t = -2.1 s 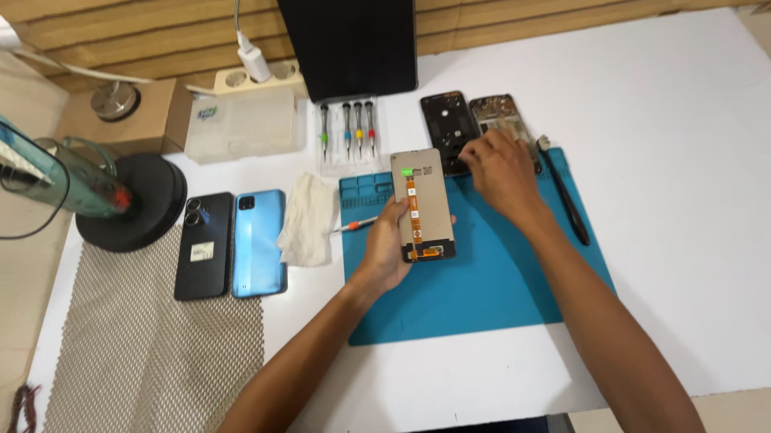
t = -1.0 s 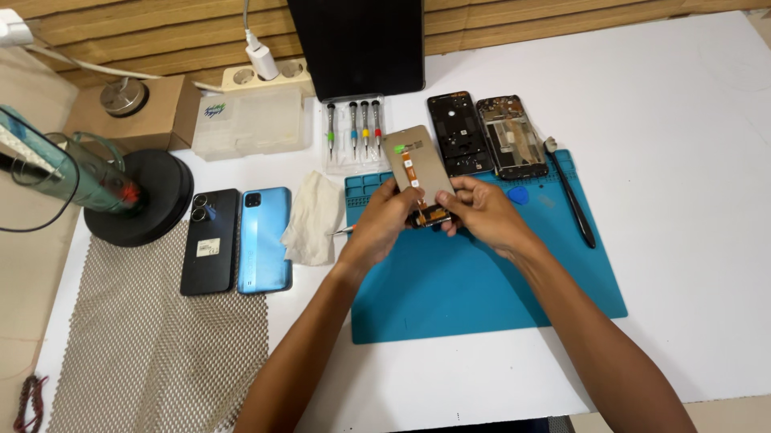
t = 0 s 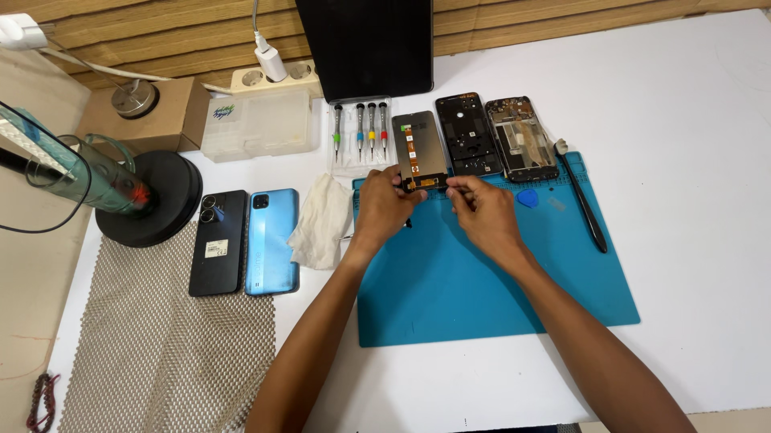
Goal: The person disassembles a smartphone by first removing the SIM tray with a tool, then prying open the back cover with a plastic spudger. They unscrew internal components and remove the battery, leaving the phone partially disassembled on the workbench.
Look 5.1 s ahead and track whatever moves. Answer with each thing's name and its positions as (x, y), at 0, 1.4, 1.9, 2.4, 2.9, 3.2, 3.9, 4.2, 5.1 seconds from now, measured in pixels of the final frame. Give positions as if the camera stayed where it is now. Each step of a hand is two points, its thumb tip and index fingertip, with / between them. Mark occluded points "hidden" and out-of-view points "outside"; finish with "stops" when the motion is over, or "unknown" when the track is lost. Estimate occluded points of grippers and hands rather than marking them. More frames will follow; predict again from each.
orange-banded screwdriver: (407, 224) (381, 244) (389, 256) stops
left hand: (424, 196)/(401, 168) (383, 241)/(372, 239) (397, 225)/(377, 217) (387, 196)/(386, 187) (392, 199)/(390, 198) (395, 199)/(388, 198) (400, 203)/(390, 202) (397, 208)/(390, 208) (415, 206)/(403, 195)
right hand: (449, 195)/(448, 184) (412, 239)/(413, 232) (454, 194)/(460, 193) (482, 173)/(486, 172) (428, 206)/(426, 194) (409, 204)/(402, 187) (411, 200)/(404, 186) (409, 202)/(406, 194) (486, 157)/(482, 147)

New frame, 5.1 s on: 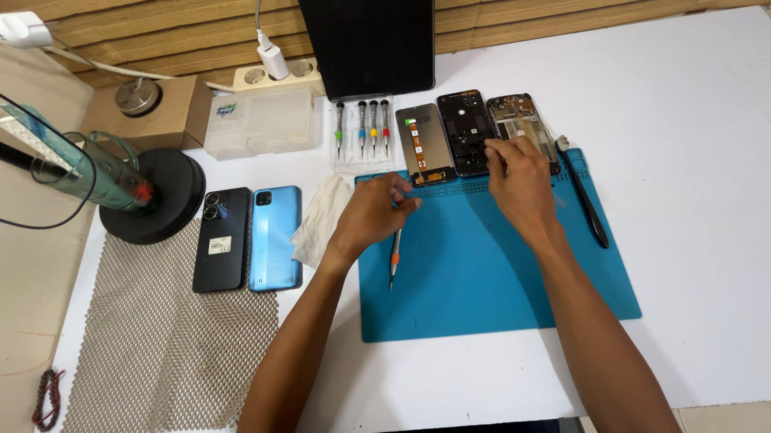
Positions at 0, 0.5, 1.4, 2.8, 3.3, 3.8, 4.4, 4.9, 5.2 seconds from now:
blue smartphone: (276, 238) (276, 238) (267, 245) (456, 190) (465, 210) (472, 210) (471, 220) (478, 232) (480, 227)
left hand: (419, 203)/(407, 193) (363, 223)/(351, 210) (285, 281)/(232, 269) (485, 256)/(459, 216) (451, 232)/(427, 183) (445, 237)/(435, 181) (456, 246)/(446, 187) (474, 261)/(456, 198) (473, 257)/(452, 195)
right hand: (489, 154)/(485, 144) (383, 227)/(385, 211) (290, 262)/(291, 245) (483, 192)/(458, 158) (492, 196)/(466, 182) (490, 202)/(480, 177) (459, 260)/(486, 174) (487, 262)/(464, 201) (496, 245)/(465, 225)

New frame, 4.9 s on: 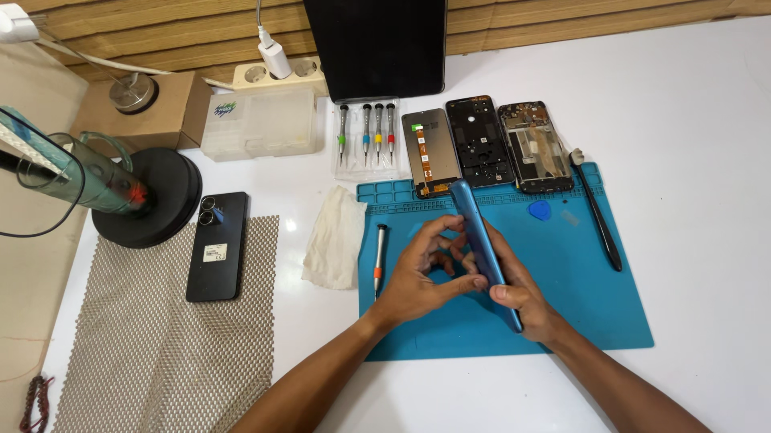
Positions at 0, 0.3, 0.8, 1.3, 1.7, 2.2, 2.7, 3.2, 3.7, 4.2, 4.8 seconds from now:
orange-banded screwdriver: (379, 261) (379, 261) (379, 261) (379, 261) (379, 261) (380, 266) (398, 270) (460, 224) (426, 223) (408, 255) (408, 255)
blue smartphone: (485, 254) (487, 247) (481, 235) (495, 247) (489, 254) (498, 255) (504, 258) (506, 269) (505, 258) (590, 222) (608, 210)
blue plastic pry pick: (540, 210) (540, 210) (540, 210) (540, 210) (540, 210) (540, 210) (540, 210) (540, 210) (540, 210) (540, 210) (509, 208)
left hand: (480, 287)/(464, 219) (480, 283)/(459, 213) (473, 260)/(442, 199) (483, 277)/(481, 225) (466, 253)/(463, 232) (388, 252)/(381, 242) (401, 274)/(402, 270) (456, 242)/(464, 217) (427, 235)/(424, 220) (504, 251)/(498, 234) (551, 217)/(543, 211)
right hand: (495, 291)/(471, 220) (504, 270)/(471, 243) (503, 226)/(480, 215) (490, 250)/(487, 214) (503, 234)/(485, 229) (487, 234)/(488, 215) (493, 234)/(483, 217) (496, 257)/(485, 239) (469, 253)/(501, 221) (560, 206)/(605, 189) (592, 188)/(627, 179)

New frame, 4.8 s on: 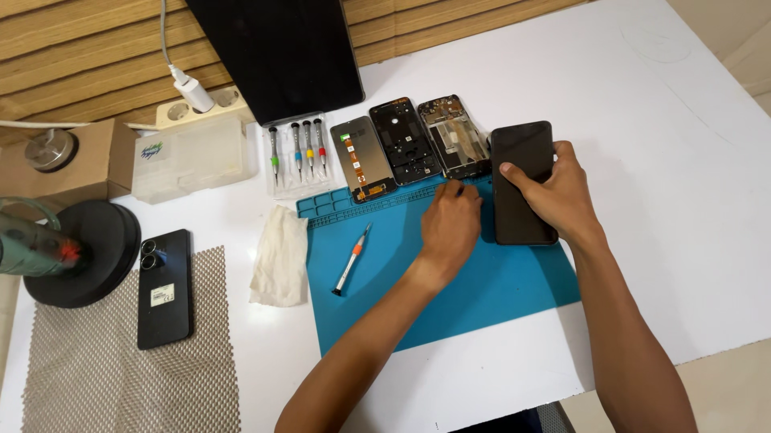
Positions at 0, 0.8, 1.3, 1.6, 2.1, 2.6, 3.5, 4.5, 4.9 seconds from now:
blue smartphone: (524, 184) (444, 245) (441, 250) (440, 250) (439, 250) (436, 251) (437, 252) (448, 254) (447, 255)
blue plastic pry pick: (437, 198) (390, 203) (388, 208) (387, 208) (382, 209) (380, 212) (382, 212) (396, 211) (395, 208)
left hand: (479, 200)/(472, 196) (390, 204)/(401, 197) (391, 209)/(399, 203) (392, 208)/(398, 205) (392, 209)/(396, 208) (391, 210)/(394, 212) (392, 212)/(398, 210) (401, 217)/(407, 206) (398, 211)/(400, 200)
right hand: (505, 167)/(535, 153) (427, 219)/(423, 211) (425, 226)/(421, 216) (425, 226)/(418, 209) (418, 234)/(421, 208) (409, 243)/(419, 210) (411, 244)/(418, 210) (427, 244)/(424, 212) (428, 242)/(424, 216)

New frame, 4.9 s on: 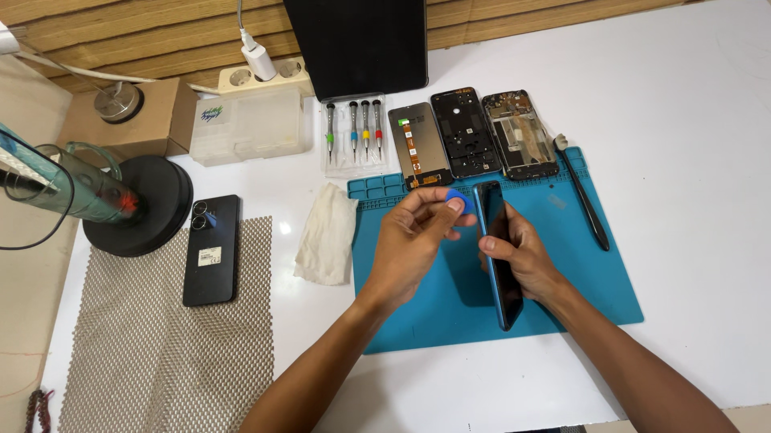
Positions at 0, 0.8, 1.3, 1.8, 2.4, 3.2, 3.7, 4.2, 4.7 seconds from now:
blue smartphone: (498, 255) (496, 256) (493, 256) (495, 247) (484, 242) (453, 227) (469, 220) (505, 235) (522, 244)
blue plastic pry pick: (458, 201) (459, 211) (451, 214) (440, 211) (426, 237) (426, 237) (426, 237) hidden hidden
yellow-banded screwdriver: (366, 130) (366, 130) (366, 130) (366, 130) (366, 130) (366, 130) (321, 96) (459, 175) (477, 216)
left hand: (460, 204)/(461, 193) (461, 210)/(464, 202) (457, 215)/(456, 208) (448, 214)/(448, 207) (426, 224)/(415, 220) (368, 164)/(362, 165) (314, 101)/(313, 94) (444, 178)/(452, 185) (490, 212)/(494, 208)
right hand: (482, 239)/(476, 212) (480, 243)/(476, 211) (466, 250)/(476, 210) (465, 239)/(485, 204) (450, 232)/(483, 210) (426, 214)/(452, 194) (447, 207)/(457, 184) (491, 223)/(482, 193) (505, 237)/(498, 201)

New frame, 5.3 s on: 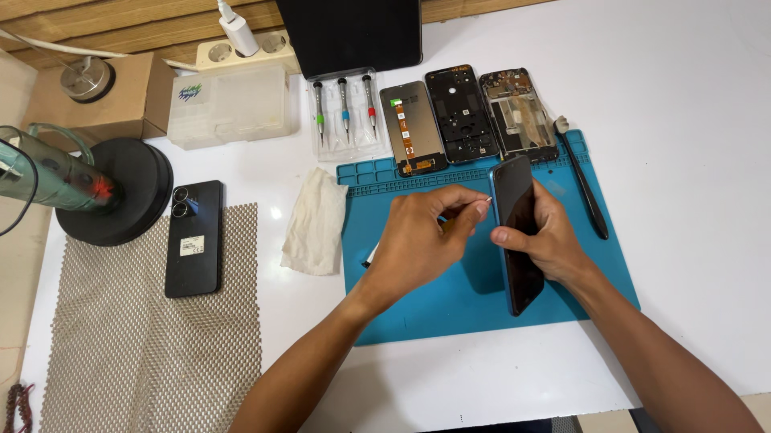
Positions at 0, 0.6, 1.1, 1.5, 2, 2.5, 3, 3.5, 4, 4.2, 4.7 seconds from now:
yellow-banded screwdriver: (455, 214) (471, 200) (472, 206) (473, 206) (479, 207) (477, 207) (482, 210) (460, 220) (456, 226) (458, 223) (437, 198)
left hand: (485, 206)/(488, 200) (464, 210)/(467, 204) (469, 209)/(467, 203) (476, 211)/(474, 203) (473, 218)/(479, 206) (469, 221)/(471, 212) (480, 221)/(484, 214) (488, 223)/(487, 214) (493, 226)/(493, 219) (494, 228)/(493, 220) (471, 196)/(470, 193)
right hand: (493, 233)/(498, 187) (472, 237)/(497, 183) (472, 243)/(495, 187) (477, 238)/(501, 183) (482, 243)/(497, 187) (480, 247)/(493, 195) (485, 246)/(499, 194) (492, 245)/(497, 198) (497, 246)/(498, 204) (497, 247)/(498, 203) (479, 231)/(492, 187)

